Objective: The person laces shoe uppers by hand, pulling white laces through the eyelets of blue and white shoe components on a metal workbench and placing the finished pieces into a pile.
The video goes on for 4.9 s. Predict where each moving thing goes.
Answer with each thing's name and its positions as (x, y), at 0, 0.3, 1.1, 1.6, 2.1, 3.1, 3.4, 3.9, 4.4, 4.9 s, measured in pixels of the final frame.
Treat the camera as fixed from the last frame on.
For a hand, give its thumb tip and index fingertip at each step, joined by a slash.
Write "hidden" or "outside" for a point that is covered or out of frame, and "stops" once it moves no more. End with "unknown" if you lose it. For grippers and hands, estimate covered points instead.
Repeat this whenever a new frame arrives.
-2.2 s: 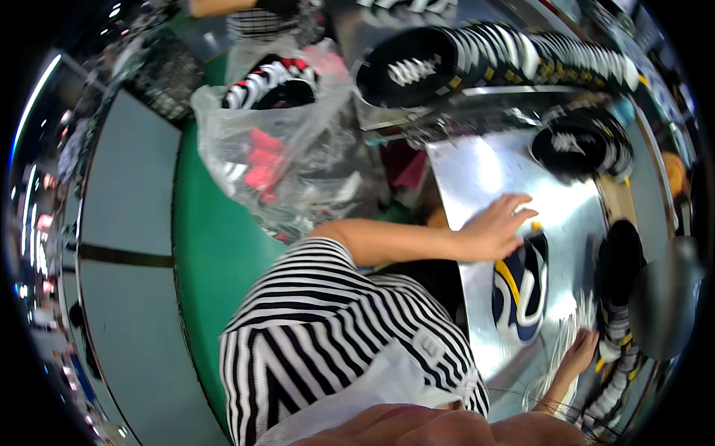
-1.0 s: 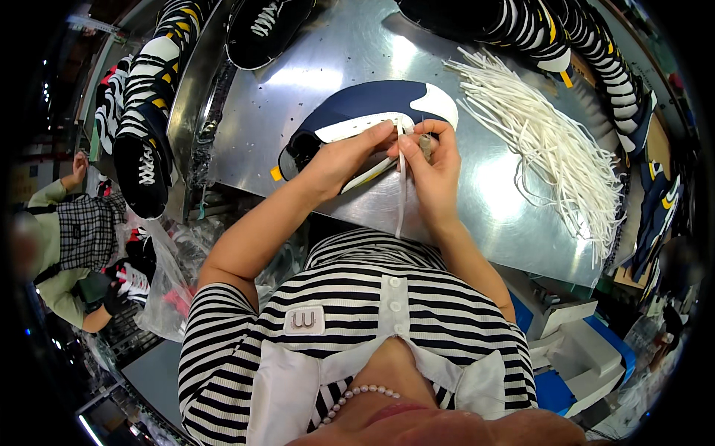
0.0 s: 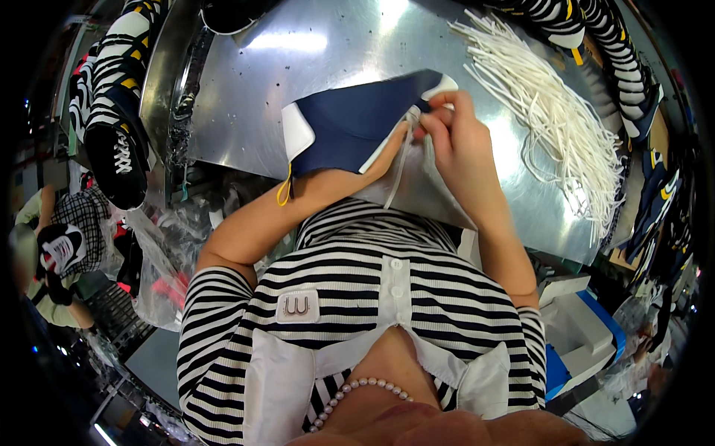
navy and white shoe upper: (363, 123) (353, 96) (387, 54) (388, 99) (381, 96) (379, 104) (376, 92) (368, 99) (382, 97) (409, 96)
white shoelace: (400, 167) (388, 150) (407, 114) (455, 158) (440, 99) (434, 112) (416, 167) (411, 162) (413, 158) (355, 68)
small lacing hook tool: hidden hidden hidden hidden (457, 90) (433, 154) (483, 104) (471, 110) (473, 116) (505, 121)
left hand: (401, 137)/(404, 115) (380, 101)/(390, 108) (381, 94)/(378, 79) (392, 130)/(392, 113) (419, 117)/(404, 111) (385, 130)/(400, 119) (394, 143)/(402, 116) (402, 129)/(395, 132) (370, 95)/(369, 93) (250, 54)/(251, 49)
right hand: (426, 122)/(433, 107) (439, 121)/(450, 97) (394, 149)/(391, 151) (477, 144)/(472, 139) (440, 86)/(448, 67) (433, 161)/(442, 147) (452, 113)/(468, 96) (438, 110)/(459, 94) (445, 109)/(458, 100) (487, 116)/(497, 110)

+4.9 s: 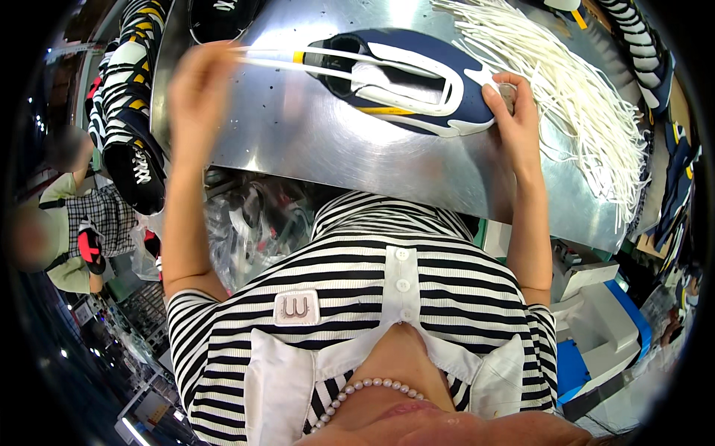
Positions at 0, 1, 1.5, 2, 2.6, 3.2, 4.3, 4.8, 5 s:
navy and white shoe upper: (400, 81) (390, 81) (390, 80) (387, 81) (394, 87) (395, 101) (373, 101) (379, 100) (384, 93)
white shoelace: (335, 61) (430, 121) (432, 125) (433, 127) (430, 129) (430, 149) (262, 68) (416, 110) (417, 104)
small lacing hook tool: (506, 96) (455, 83) (454, 98) (465, 96) (465, 119) hidden hidden (446, 121) (447, 140)
left hand: (231, 66)/(233, 61) (427, 81)/(416, 99) (423, 92)/(418, 95) (423, 90)/(418, 98) (417, 108)/(416, 100) (419, 126)/(422, 99) (155, 89)/(153, 84) (392, 133)/(381, 126) (397, 125)/(382, 107)
right hand: (484, 92)/(497, 85) (432, 87)/(446, 63) (432, 99)/(447, 78) (434, 97)/(449, 76) (452, 117)/(453, 109) (426, 110)/(438, 85) (436, 64)/(436, 64) (441, 127)/(435, 111) (425, 146)/(426, 133)

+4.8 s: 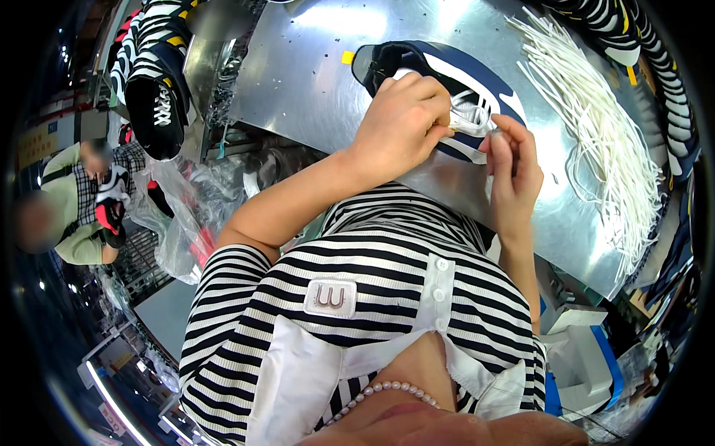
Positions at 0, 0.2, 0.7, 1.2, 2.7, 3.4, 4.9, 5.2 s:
navy and white shoe upper: (441, 98) (446, 93) (437, 88) (402, 79) (374, 85) (383, 79) (427, 41) (430, 40)
white shoelace: (475, 117) (475, 112) (472, 106) hidden (404, 96) (403, 103) (460, 60) (469, 73)
small lacing hook tool: (499, 136) (496, 154) hidden hidden (431, 69) hidden (508, 146) (477, 136)
left hand: (445, 133)/(438, 123) (451, 127)/(440, 105) (448, 140)/(453, 136) (434, 116)/(429, 102) (398, 93)/(383, 59) (391, 95)/(389, 74) (439, 87)/(441, 71) (435, 86)/(441, 70)
right hand: (493, 141)/(491, 123) (474, 154)/(477, 142) (467, 129)/(472, 131) (492, 105)/(495, 104) (409, 76)/(410, 74) (415, 101)/(424, 84) (482, 141)/(485, 129) (446, 135)/(445, 132)

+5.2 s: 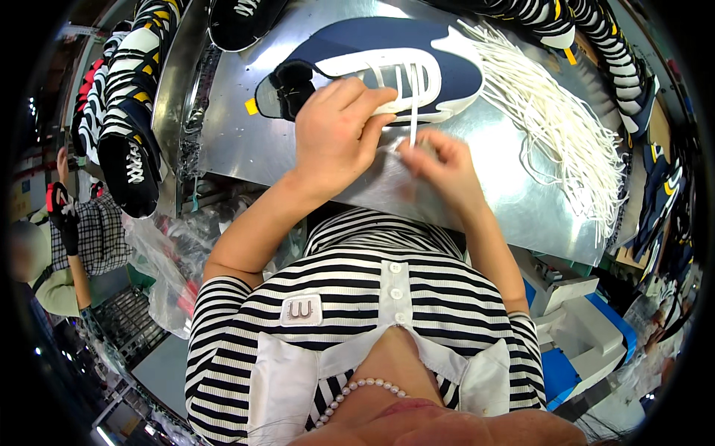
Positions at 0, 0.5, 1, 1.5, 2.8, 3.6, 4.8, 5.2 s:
navy and white shoe upper: (374, 72) (374, 99) (378, 97) (381, 101) (390, 122) (368, 123) (374, 121) (374, 118)
white shoelace: (413, 95) (405, 94) (413, 95) (411, 109) (429, 131) (398, 121) (405, 128) (402, 118)
small lacing hook tool: (430, 151) (434, 102) (441, 127) hidden hidden (422, 95) (450, 106) (455, 112)
left hand: (384, 114)/(388, 99) (394, 119)/(390, 104) (399, 122)/(384, 107) (406, 140)/(401, 128) (393, 161)/(398, 144) (392, 105)/(372, 86) (382, 120)/(382, 88) (387, 120)/(387, 91)
right hand: (402, 156)/(400, 153) (409, 96)/(413, 90) (426, 125)/(433, 121) (410, 127)/(423, 122) (583, 38)/(583, 30) (399, 95)/(395, 90) (431, 110)/(434, 98) (427, 114)/(430, 97)

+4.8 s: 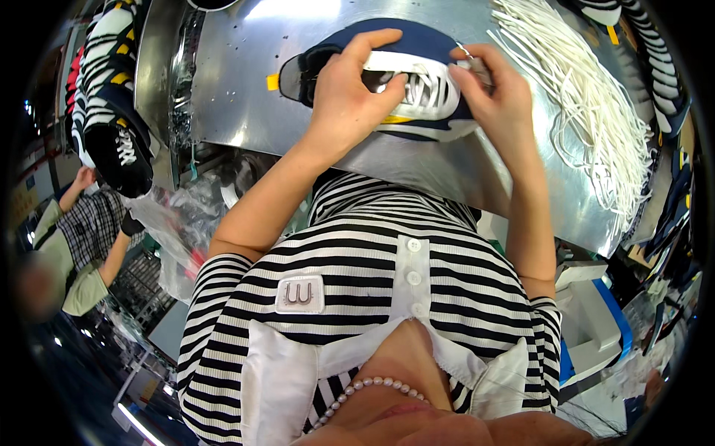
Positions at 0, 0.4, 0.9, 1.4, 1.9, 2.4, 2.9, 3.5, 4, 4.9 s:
navy and white shoe upper: (385, 80) (388, 76) (402, 70) (391, 70) (385, 67) (394, 65) (400, 99) (379, 107) (387, 111) outside
white shoelace: (422, 89) (420, 78) (402, 86) (419, 80) (409, 75) (417, 69) (433, 107) (405, 113) (411, 115) outside
small lacing hook tool: (478, 69) (484, 77) (412, 175) (440, 111) (437, 95) (460, 81) (483, 68) (433, 61) (457, 45) hidden
left hand: (395, 78)/(395, 41) (401, 81)/(402, 45) (402, 45)/(403, 26) (386, 101)/(383, 83) (398, 97)/(387, 76) (402, 111)/(402, 85) (402, 136)/(402, 118) (383, 158)/(358, 128) (332, 144)/(327, 114) outside
right hand: (455, 72)/(459, 57) (450, 75)/(455, 55) (387, 161)/(382, 163) (416, 116)/(416, 116) (415, 93)/(421, 81) (415, 110)/(422, 105) (471, 79)/(466, 68) (422, 64)/(429, 60) (453, 48)/(439, 47) (446, 67)/(443, 57)

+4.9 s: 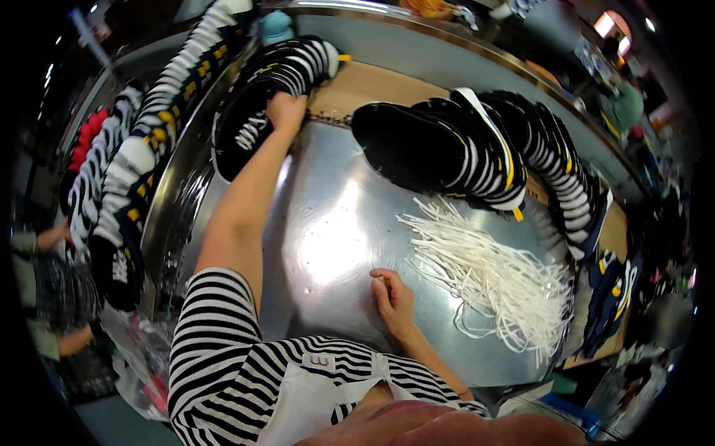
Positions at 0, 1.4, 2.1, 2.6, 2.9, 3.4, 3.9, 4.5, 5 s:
navy and white shoe upper: (248, 128) (248, 151) stops
small lacing hook tool: hidden (508, 236) hidden hidden hidden (367, 279) (362, 299) hidden hidden
navy and white shoe upper: (408, 145) (316, 189) (297, 205) (333, 307) (311, 304) (315, 292) (310, 289) (315, 284) (304, 309)
white shoelace: hidden hidden hidden (440, 398) (380, 363) (345, 330) (341, 348) (338, 345) (332, 349)
left hand: (306, 96)/(292, 104) (402, 188)/(399, 195) (384, 194)/(370, 205) (273, 290)/(294, 275) (236, 275)/(228, 257) (337, 265)/(352, 285) (332, 294)/(342, 295) (332, 304)/(335, 294) (332, 320)/(334, 304)
right hand: (374, 282)/(373, 273) (493, 237)/(495, 232) (525, 274)/(528, 274) (570, 420)/(571, 413) (386, 312)/(383, 305) (353, 272)/(350, 271) (342, 295)/(341, 299) (350, 314)/(353, 311) (347, 309)/(354, 305)

